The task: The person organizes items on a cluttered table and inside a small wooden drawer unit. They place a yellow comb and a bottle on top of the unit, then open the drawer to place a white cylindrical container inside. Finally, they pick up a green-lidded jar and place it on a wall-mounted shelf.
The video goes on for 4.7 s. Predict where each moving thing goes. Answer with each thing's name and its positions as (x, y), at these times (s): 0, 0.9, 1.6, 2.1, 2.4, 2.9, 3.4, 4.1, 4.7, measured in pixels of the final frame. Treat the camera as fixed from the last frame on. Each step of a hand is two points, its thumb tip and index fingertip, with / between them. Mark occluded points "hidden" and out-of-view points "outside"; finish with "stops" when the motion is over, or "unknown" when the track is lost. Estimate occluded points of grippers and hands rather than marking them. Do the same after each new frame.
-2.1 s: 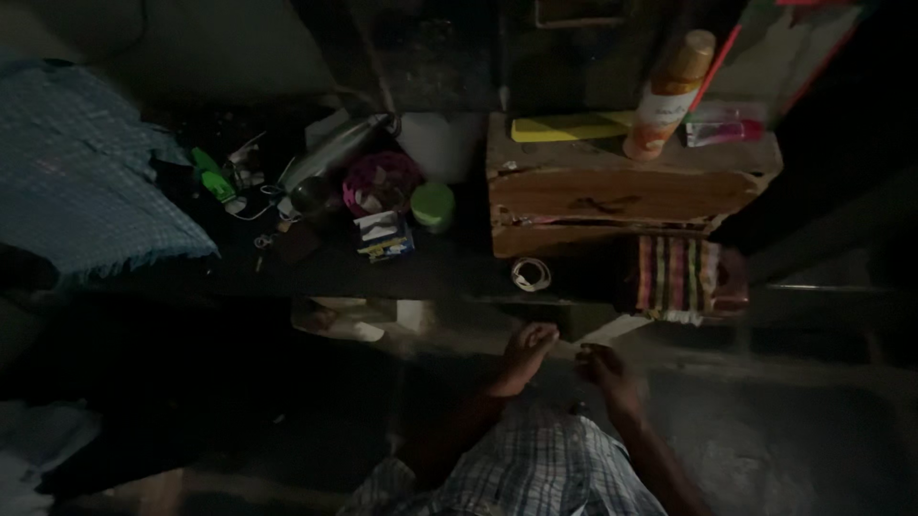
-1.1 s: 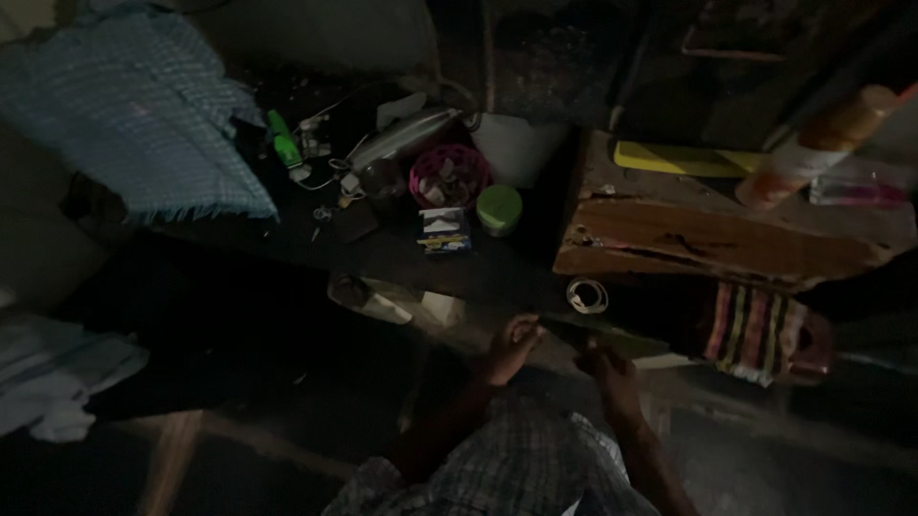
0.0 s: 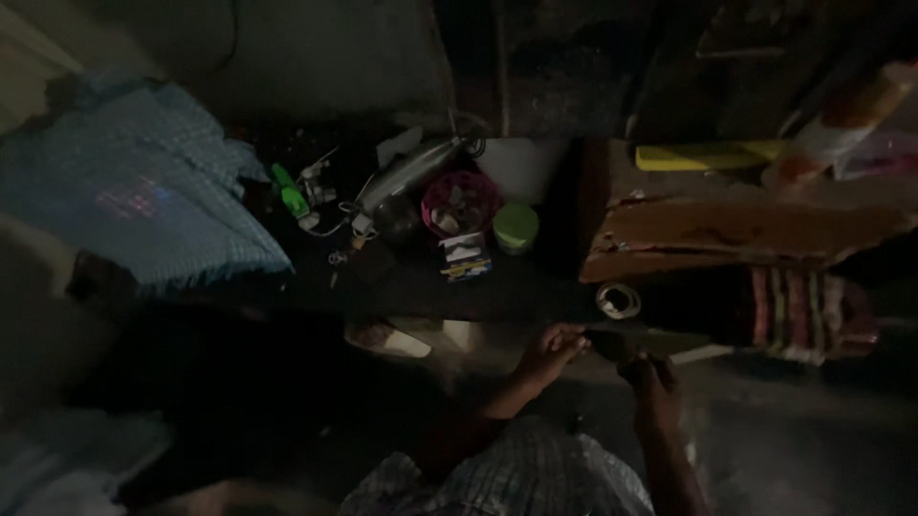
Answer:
green-lidded plastic jar: (515, 228) (515, 228) (515, 228) (515, 228) (515, 228) (515, 228) (515, 228) (610, 182) (642, 217)
left hand: (579, 340)/(582, 330) (585, 372)/(589, 368) (580, 381)/(581, 373) (548, 364)/(548, 357) (531, 354)/(534, 349) (522, 340)/(526, 338) (532, 341)/(535, 343) (622, 200)/(621, 218) (626, 241)/(624, 242)
right hand: (645, 361)/(635, 359) (636, 414)/(630, 408) (643, 426)/(637, 421) (626, 401)/(620, 397) (596, 382)/(590, 376) (572, 394)/(569, 392) (575, 396)/(573, 393) (609, 450)/(605, 449) (613, 463)/(611, 463)

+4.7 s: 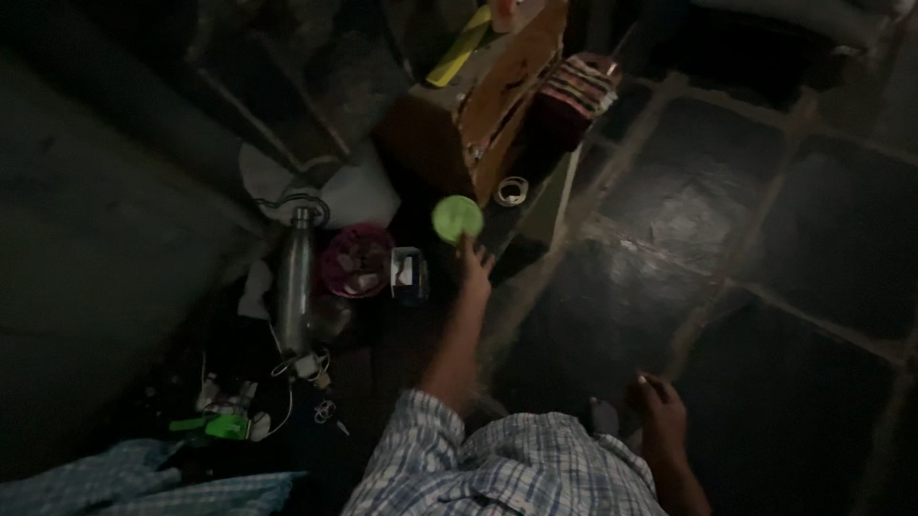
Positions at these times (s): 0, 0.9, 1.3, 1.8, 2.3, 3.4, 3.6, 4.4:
green-lidded plastic jar: (458, 222) (608, 393) (651, 425) (819, 451) outside outside outside outside
left hand: (463, 234)/(462, 233) (569, 415)/(589, 341) (602, 436)/(618, 356) (756, 448)/(754, 398) outside outside outside outside
right hand: (643, 379)/(641, 377) (607, 431)/(625, 354) (643, 461)/(663, 388) (810, 464)/(790, 401) outside outside outside outside

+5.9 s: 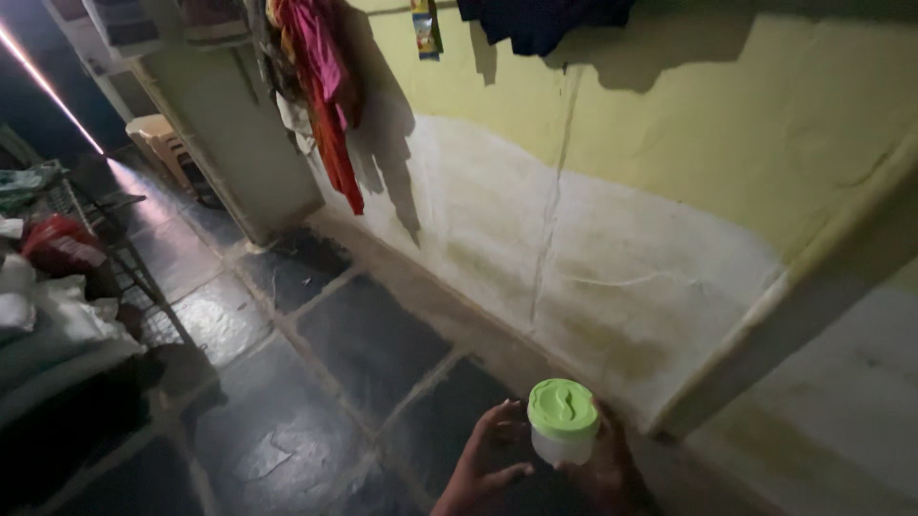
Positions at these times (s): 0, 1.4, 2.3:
green-lidded plastic jar: (562, 423) outside outside
left hand: (527, 475)/(507, 403) outside outside
right hand: (561, 467)/(590, 404) outside outside

